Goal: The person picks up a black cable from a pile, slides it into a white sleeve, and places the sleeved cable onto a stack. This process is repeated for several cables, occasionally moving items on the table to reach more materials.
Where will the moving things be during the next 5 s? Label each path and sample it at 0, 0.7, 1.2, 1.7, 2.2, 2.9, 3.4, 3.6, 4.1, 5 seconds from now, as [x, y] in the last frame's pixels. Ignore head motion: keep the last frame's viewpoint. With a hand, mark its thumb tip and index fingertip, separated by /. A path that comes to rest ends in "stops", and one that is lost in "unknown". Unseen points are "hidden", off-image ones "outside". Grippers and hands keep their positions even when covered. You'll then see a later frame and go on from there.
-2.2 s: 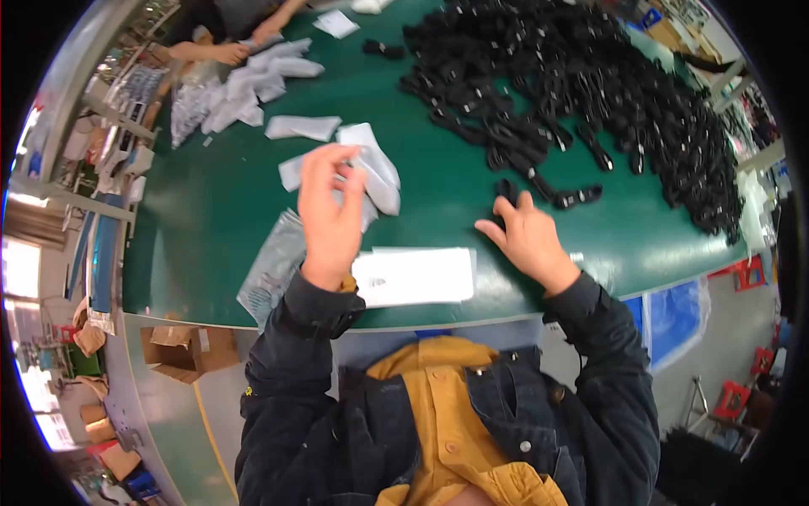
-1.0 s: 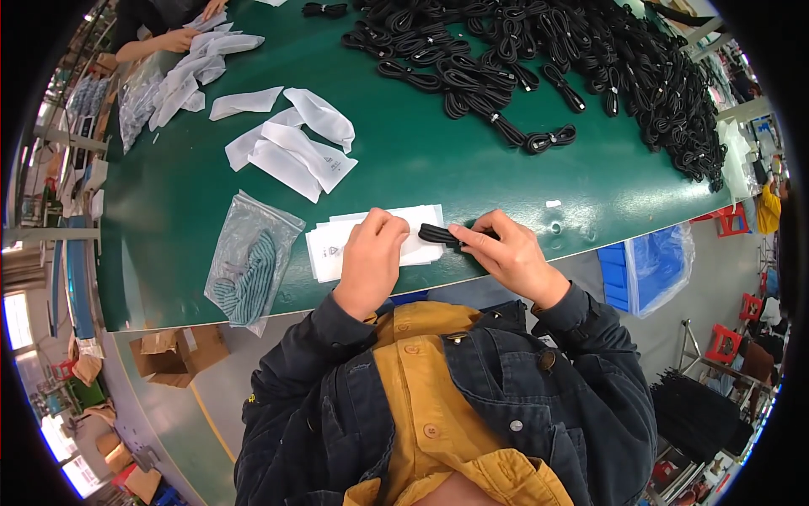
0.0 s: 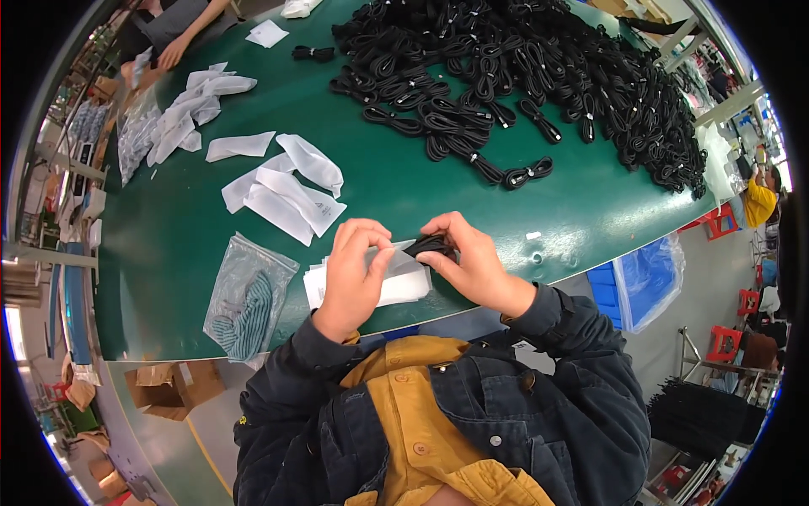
coiled black cable: [477, 161] [465, 185] [450, 258] [444, 270] [440, 284] [431, 248] hidden hidden hidden hidden
coiled black cable: [528, 172] [528, 172] [528, 172] [528, 172] [528, 172] [528, 172] [528, 172] [542, 169] [488, 212] [592, 145]
white sleeve: [392, 263] [312, 177] [312, 177] [312, 177] [312, 177] [312, 177] hidden hidden hidden hidden
white sleeve: hidden [338, 284] [338, 284] [336, 291] [336, 283] [391, 268] [353, 199] [304, 157] stops
left hand: [388, 248]/[384, 248] [405, 277]/[401, 263] [400, 277]/[394, 274] [392, 275]/[390, 274] [394, 283]/[393, 280] [389, 243]/[386, 242] [308, 181]/[318, 173] [307, 200]/[301, 182] [409, 279]/[405, 274] [392, 292]/[389, 290]
right hand: [425, 261]/[417, 231] [478, 198]/[475, 177] [463, 268]/[458, 245] [458, 281]/[451, 259] [450, 293]/[438, 270] [431, 269]/[441, 230] [459, 210]/[456, 183] [522, 188]/[529, 176] [502, 230]/[506, 216] [603, 164]/[592, 164]

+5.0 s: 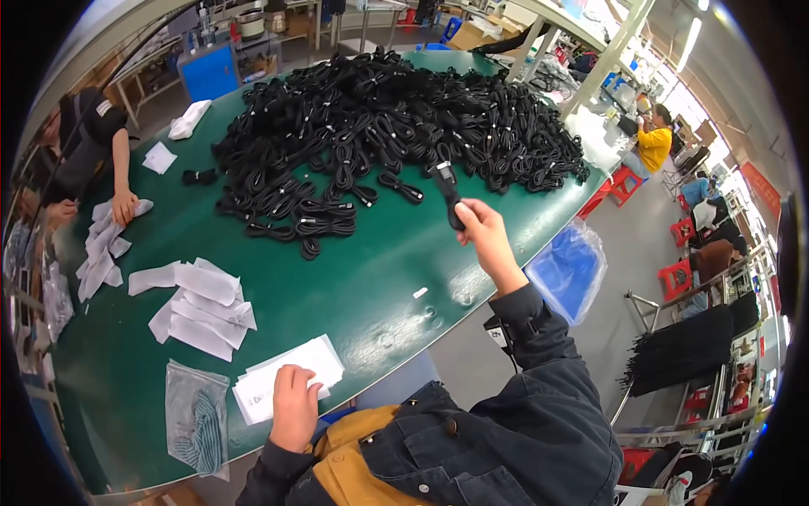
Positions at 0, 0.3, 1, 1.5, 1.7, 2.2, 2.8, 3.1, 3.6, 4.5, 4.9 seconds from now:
coiled black cable: [447, 190] [454, 188] [345, 359] [342, 364] [348, 362] [290, 346] hidden hidden hidden hidden hidden
coiled black cable: hidden hidden hidden hidden hidden hidden hidden [341, 250] [374, 275] [338, 355] [355, 364]
white sleeve: [272, 382] [272, 382] [266, 392] [267, 389] [267, 384] [284, 358] [229, 304] [192, 286] stops
white sleeve: hidden hidden hidden hidden hidden hidden [284, 381] [284, 381] [284, 381] [259, 395] [259, 371]
left hand: [315, 382]/[310, 380] [314, 381]/[310, 380] [307, 371]/[304, 369] [309, 374]/[306, 370] [313, 373]/[311, 369] [276, 341]/[274, 342] [180, 293]/[184, 281] [302, 362]/[293, 348] [326, 372]/[318, 367] [303, 372]/[302, 369] [312, 375]/[312, 372]
right hand: [462, 201]/[454, 205] [458, 202]/[453, 208] [378, 358]/[364, 350] [372, 364]/[358, 353] [358, 362]/[353, 349] [303, 352]/[293, 335] [284, 267]/[279, 253] [333, 241]/[342, 226] [380, 275]/[378, 262] [360, 356]/[330, 354] [353, 360]/[338, 349]

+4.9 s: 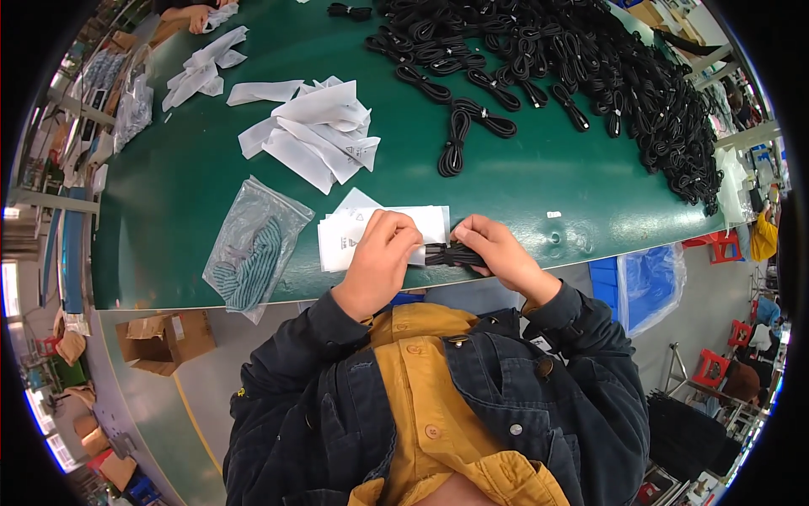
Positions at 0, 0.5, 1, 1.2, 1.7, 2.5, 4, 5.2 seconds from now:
coiled black cable: [455, 256] [406, 212] hidden hidden hidden hidden hidden hidden
coiled black cable: [454, 144] [454, 144] [454, 144] [454, 144] [426, 128] [386, 106] [488, 223] [457, 249]
white sleeve: [362, 218] [397, 201] [314, 113] [299, 115] [266, 48] [266, 42] hidden hidden
white sleeve: hidden hidden [369, 237] [369, 237] [369, 237] [369, 237] [369, 237] [377, 205]
pile of white sleeved cables: [310, 132] [310, 132] [308, 133] [293, 126] [249, 71] [256, 65] stops
clear bag with striped cloth: [257, 248] [257, 248] [257, 248] [257, 248] [242, 232] [261, 245] [251, 246] [251, 246]
left hand: [410, 247]/[415, 243] [386, 184]/[391, 183] [288, 135]/[265, 117] [316, 181]/[293, 140] [282, 230]/[264, 186] [285, 282]/[275, 264] [423, 239]/[420, 234] [422, 247]/[420, 243]
right hand: [455, 251]/[446, 232] [435, 199]/[430, 185] [350, 180]/[328, 120] [337, 196]/[318, 135] [290, 95]/[289, 56] [402, 117]/[396, 101] [497, 239]/[498, 218] [452, 263]/[448, 248]

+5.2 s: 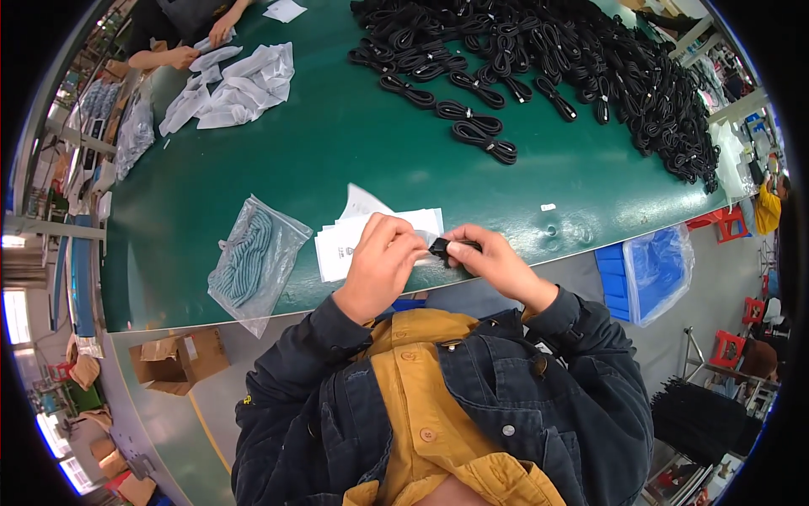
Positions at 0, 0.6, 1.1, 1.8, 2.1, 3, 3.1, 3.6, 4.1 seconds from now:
coiled black cable: [453, 249] [393, 158] hidden hidden hidden hidden hidden hidden hidden
coiled black cable: [485, 142] [485, 142] [485, 142] [482, 137] [484, 152] [452, 239] [449, 245] [442, 219] [388, 166]
white sleeve: [369, 213] [366, 198] [382, 202] [293, 94] stops
white sleeve: hidden hidden hidden [351, 245] [351, 245] [414, 235] [360, 225] [410, 220] [373, 195]
left hand: [417, 250]/[414, 246] [366, 165]/[360, 168] [376, 142]/[378, 146] [417, 249]/[412, 237] [417, 247]/[413, 243] [407, 229]/[406, 232] [410, 231]/[407, 232] [408, 210]/[405, 206] [370, 139]/[382, 141]
right hand: [449, 264]/[444, 250] [457, 172]/[452, 147] [397, 187]/[391, 170] [497, 155]/[498, 139] [500, 165]/[504, 157] [474, 255]/[470, 234] [472, 258]/[468, 238] [439, 224]/[445, 211] [392, 187]/[388, 157]

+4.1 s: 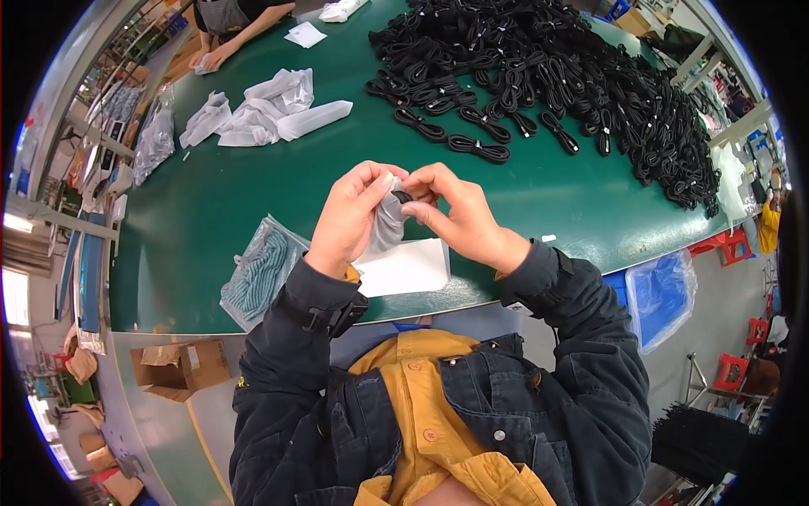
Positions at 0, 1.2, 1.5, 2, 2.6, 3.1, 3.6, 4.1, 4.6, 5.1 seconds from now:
coiled black cable: [478, 148] [465, 230] [469, 252] [457, 273] [454, 245] hidden hidden hidden hidden hidden
coiled black cable: [484, 124] [484, 124] [484, 124] [484, 124] [484, 124] [480, 143] [476, 162] [473, 256] [463, 281] [450, 280]
white sleeve: [386, 225] [317, 123] stops
white sleeve: hidden [363, 272] [363, 272] [421, 267] [414, 256] [354, 157] [347, 126] stops
white sleeve: hidden hidden hidden hidden hidden [389, 272] [389, 272] [362, 271] [373, 259] [356, 255]
left hand: [385, 173]/[396, 175] [435, 279]/[432, 267] [428, 271]/[426, 266] [423, 267]/[418, 264] [426, 245]/[419, 243] [297, 130]/[301, 123] [430, 277]/[429, 269] [426, 272]/[421, 268] [427, 271]/[423, 269] [409, 264]/[408, 261]
right hand: [404, 219]/[402, 191] [478, 237]/[473, 225] [480, 262]/[473, 243] [477, 280]/[465, 263] [454, 260]/[444, 244] [453, 136]/[447, 113] [493, 180]/[489, 162] [483, 266]/[481, 247] [470, 286]/[465, 270] [466, 294]/[467, 278]

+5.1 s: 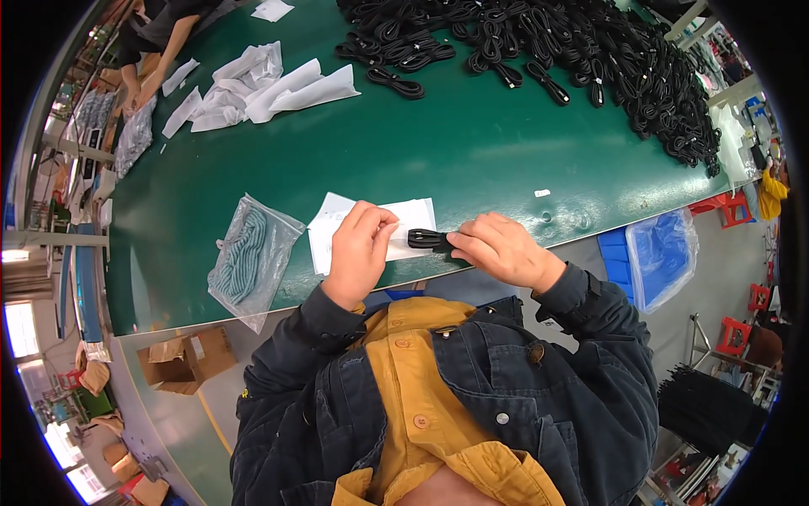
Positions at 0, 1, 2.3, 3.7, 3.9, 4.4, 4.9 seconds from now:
white sleeve: [335, 223] [348, 241] [309, 88] [315, 86] stops
white sleeve: hidden hidden [373, 240] [413, 225] [386, 206] [392, 170] [293, 89]
left hand: [393, 227]/[391, 223] [408, 243]/[406, 239] [273, 88]/[273, 78] [410, 219]/[406, 217] [415, 234]/[413, 232] [366, 153]/[365, 152] [413, 235]/[410, 222]
right hand: [456, 254]/[455, 237] [459, 236]/[457, 222] [453, 42]/[460, 20] [474, 231]/[462, 214] [458, 242]/[445, 222] [443, 176]/[443, 157] [474, 144]/[481, 125]

